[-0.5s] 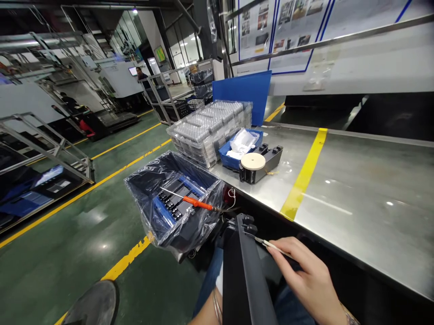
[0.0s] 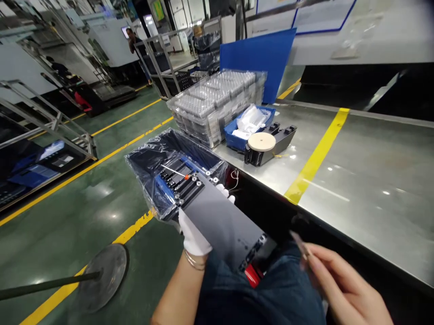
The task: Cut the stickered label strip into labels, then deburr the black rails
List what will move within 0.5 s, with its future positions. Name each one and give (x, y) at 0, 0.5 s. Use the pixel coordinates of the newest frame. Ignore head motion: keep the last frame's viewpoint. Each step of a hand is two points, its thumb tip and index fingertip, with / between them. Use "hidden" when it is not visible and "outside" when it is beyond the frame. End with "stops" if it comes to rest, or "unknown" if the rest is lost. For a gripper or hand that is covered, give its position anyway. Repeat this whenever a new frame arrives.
black plastic rail housing: (222, 226) (214, 222)
small deburring knife: (302, 249) (259, 273)
left hand: (188, 199)/(214, 187) (181, 202)/(202, 189)
right hand: (305, 263)/(295, 253) (264, 274)/(256, 278)

